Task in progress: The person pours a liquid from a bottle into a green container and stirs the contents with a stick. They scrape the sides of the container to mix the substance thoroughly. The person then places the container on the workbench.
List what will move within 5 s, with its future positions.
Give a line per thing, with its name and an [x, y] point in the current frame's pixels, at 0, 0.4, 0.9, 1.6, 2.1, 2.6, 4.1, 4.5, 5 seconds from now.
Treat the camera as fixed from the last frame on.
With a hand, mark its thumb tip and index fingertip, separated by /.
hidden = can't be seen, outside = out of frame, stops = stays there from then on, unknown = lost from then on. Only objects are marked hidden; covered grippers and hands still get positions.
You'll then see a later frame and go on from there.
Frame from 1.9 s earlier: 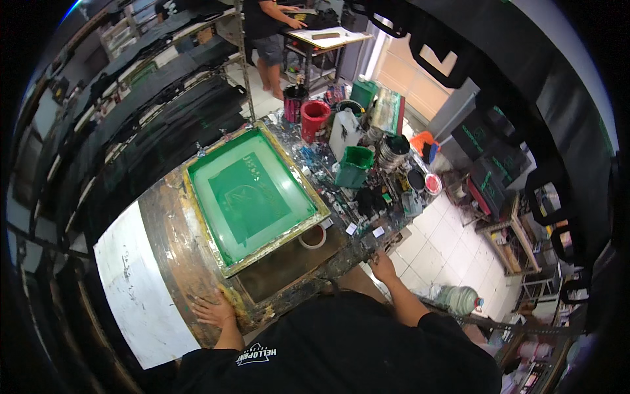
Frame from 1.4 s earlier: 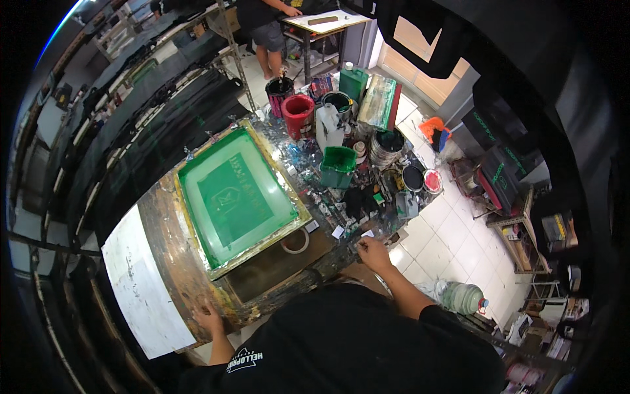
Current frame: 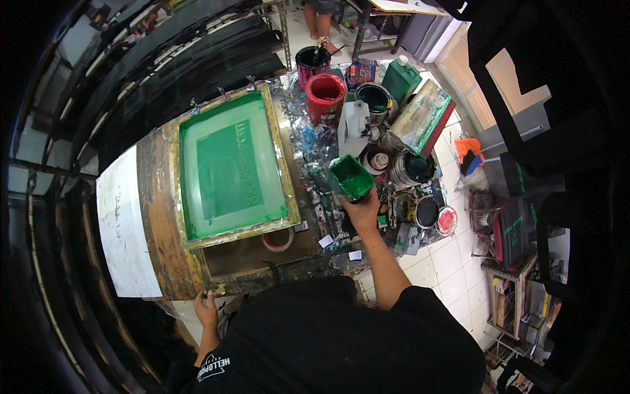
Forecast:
green plastic jerrycan bottle: [401, 79] [401, 79] [401, 79] [398, 80] [403, 42] [414, 198] [342, 292] [344, 279] [341, 272]
white bottle cap: [403, 60] [403, 60] [403, 60] [406, 60] [410, 21] [410, 169] [317, 290] hidden hidden
left hand: [210, 292]/[202, 293] [212, 279]/[210, 283] [215, 273]/[212, 286] [213, 310]/[217, 318] [178, 289]/[185, 296] [321, 307]/[342, 262] [327, 293]/[321, 269] [336, 246]/[316, 229] [325, 240]/[307, 233]
right hand: [341, 196]/[356, 179] [334, 194]/[359, 186] [415, 164]/[437, 149] [401, 85]/[414, 65] [407, 46]/[424, 31] [411, 214]/[447, 180] [343, 299]/[365, 258] [343, 281]/[364, 233] [343, 280]/[356, 232]

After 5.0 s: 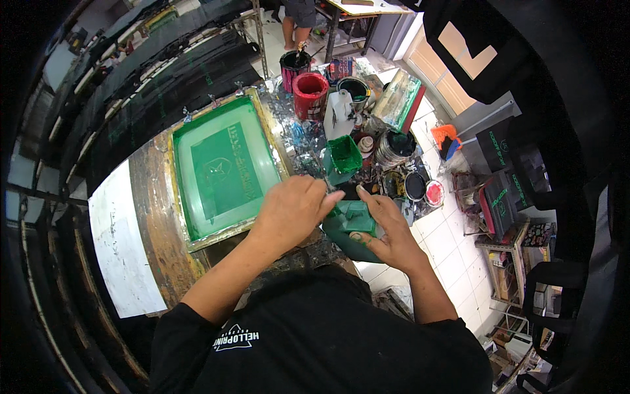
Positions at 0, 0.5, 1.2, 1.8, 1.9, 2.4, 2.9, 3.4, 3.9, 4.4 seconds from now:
green plastic jerrycan bottle: [352, 230] [384, 198] [378, 185] [368, 179] [372, 175] [386, 192] [387, 213] [377, 233] [361, 254] [361, 257]
white bottle cap: hidden hidden hidden [308, 141] [330, 123] [379, 150] [373, 170] [364, 187] [343, 229] [346, 245]
left hand: [335, 199]/[317, 197] [285, 200]/[272, 217] [264, 212]/[260, 224] [318, 140]/[317, 143] [337, 119]/[334, 127] [384, 150]/[373, 146] [375, 175]/[370, 120] [359, 189]/[359, 172] [354, 237]/[363, 200] [344, 256]/[345, 231]
right hand: [355, 238]/[359, 189] [378, 179]/[387, 141] [373, 163]/[374, 129] [377, 164]/[391, 125] [378, 166]/[398, 128] [384, 187]/[403, 148] [381, 204]/[400, 163] [375, 224]/[398, 178] [356, 259]/[370, 217] [357, 266]/[365, 225]

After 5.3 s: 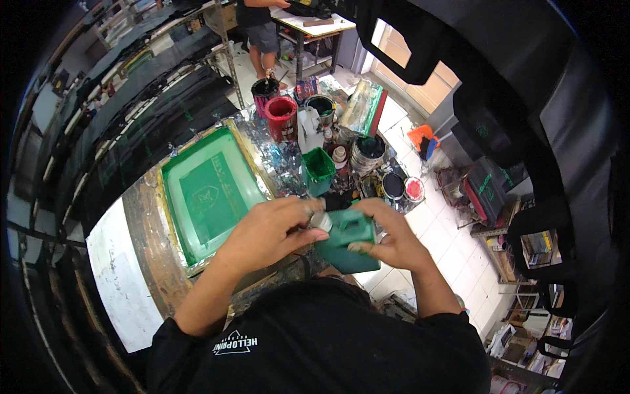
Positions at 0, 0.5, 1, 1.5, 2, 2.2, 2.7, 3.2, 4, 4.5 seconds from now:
green plastic jerrycan bottle: [346, 239] [353, 92] [342, 68] [339, 88] stops
white bottle cap: [321, 223] [338, 48] [344, 45] [340, 53] [337, 63] stops
green-stained stirring stick: hidden hidden [329, 115] [329, 115] [329, 115] [330, 114] [330, 102] [342, 104] [345, 159] [322, 162]
left hand: [319, 240]/[316, 209] [260, 248]/[254, 225] [236, 307]/[239, 307] [245, 327]/[248, 330] [239, 322]/[239, 327] [245, 327]/[246, 333] [236, 327]/[241, 332] [221, 318]/[227, 327] [206, 311]/[213, 321] [214, 321]/[223, 331]
right hand: [352, 249]/[353, 211] [348, 60]/[361, 51] [343, 63]/[356, 54] [343, 88]/[354, 69] [333, 96]/[335, 83] [335, 116]/[335, 111] [334, 95]/[339, 94] [358, 100]/[362, 105] [367, 152]/[372, 155] [321, 157]/[325, 156]

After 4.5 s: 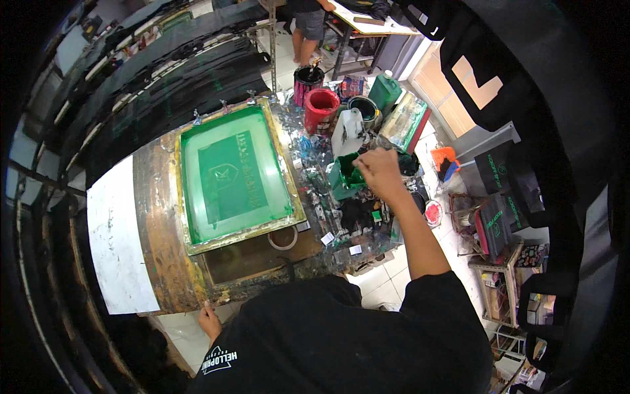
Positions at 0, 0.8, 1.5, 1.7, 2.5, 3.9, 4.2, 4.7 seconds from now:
left hand: [205, 302]/[212, 312] [214, 300]/[218, 310] [216, 301]/[221, 309] [216, 300]/[220, 308] [214, 299]/[220, 312] stops

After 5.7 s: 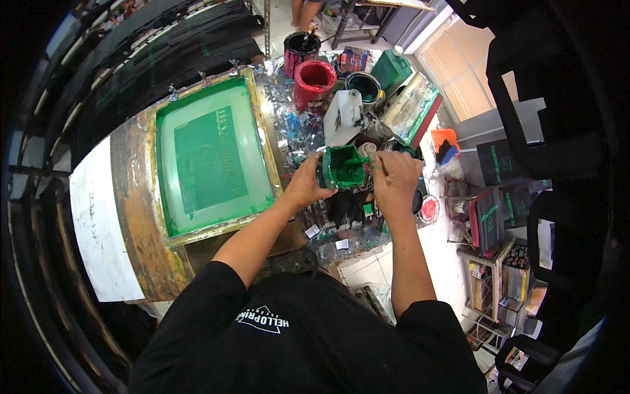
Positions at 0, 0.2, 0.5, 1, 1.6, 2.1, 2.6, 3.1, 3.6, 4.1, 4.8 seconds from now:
open green ink container: [344, 167] [343, 167] [344, 167] [345, 168] [334, 205] [313, 255] stops
green-stained stirring stick: [361, 161] [355, 166] [356, 161] [356, 166] [346, 215] [323, 252] [316, 262] [313, 267] [311, 271] [314, 276] [326, 285]
left hand: [335, 190]/[322, 152] [339, 190]/[324, 153] [342, 193]/[324, 153] [342, 191]/[326, 151] [331, 227]/[316, 183] [309, 267]/[297, 229] [311, 271]/[294, 229] [306, 273]/[287, 229] [305, 271]/[296, 233] stops
right hand: [365, 163]/[368, 164] [364, 159]/[368, 161] [361, 159]/[365, 161] [365, 158]/[368, 160] [353, 215]/[357, 215] [327, 256]/[330, 255] [319, 264]/[324, 264] [320, 264]/[323, 263] [320, 266]/[324, 265] [322, 275]/[325, 277] [341, 287]/[345, 288]

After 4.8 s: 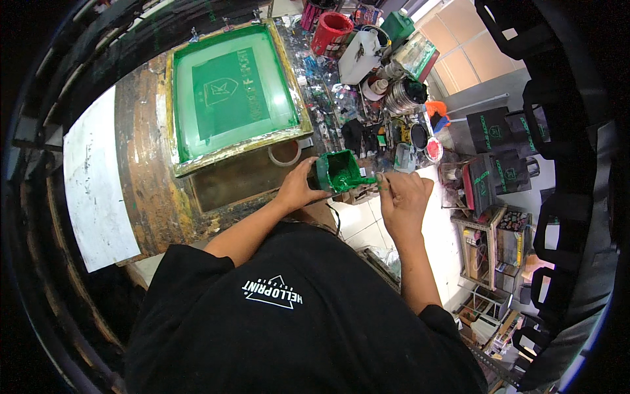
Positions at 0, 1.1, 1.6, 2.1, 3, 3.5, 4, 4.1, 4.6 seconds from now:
green-stained stirring stick: [364, 180] [343, 177] [358, 177] [354, 179] [345, 171] [346, 171] [348, 168] stops
right hand: [381, 180]/[384, 181] [350, 172]/[354, 174] [370, 176]/[374, 178] [359, 182]/[365, 195] [349, 171]/[352, 174] [355, 164]/[358, 168] [353, 168]/[356, 170] [351, 169]/[355, 171] [350, 163]/[355, 168]

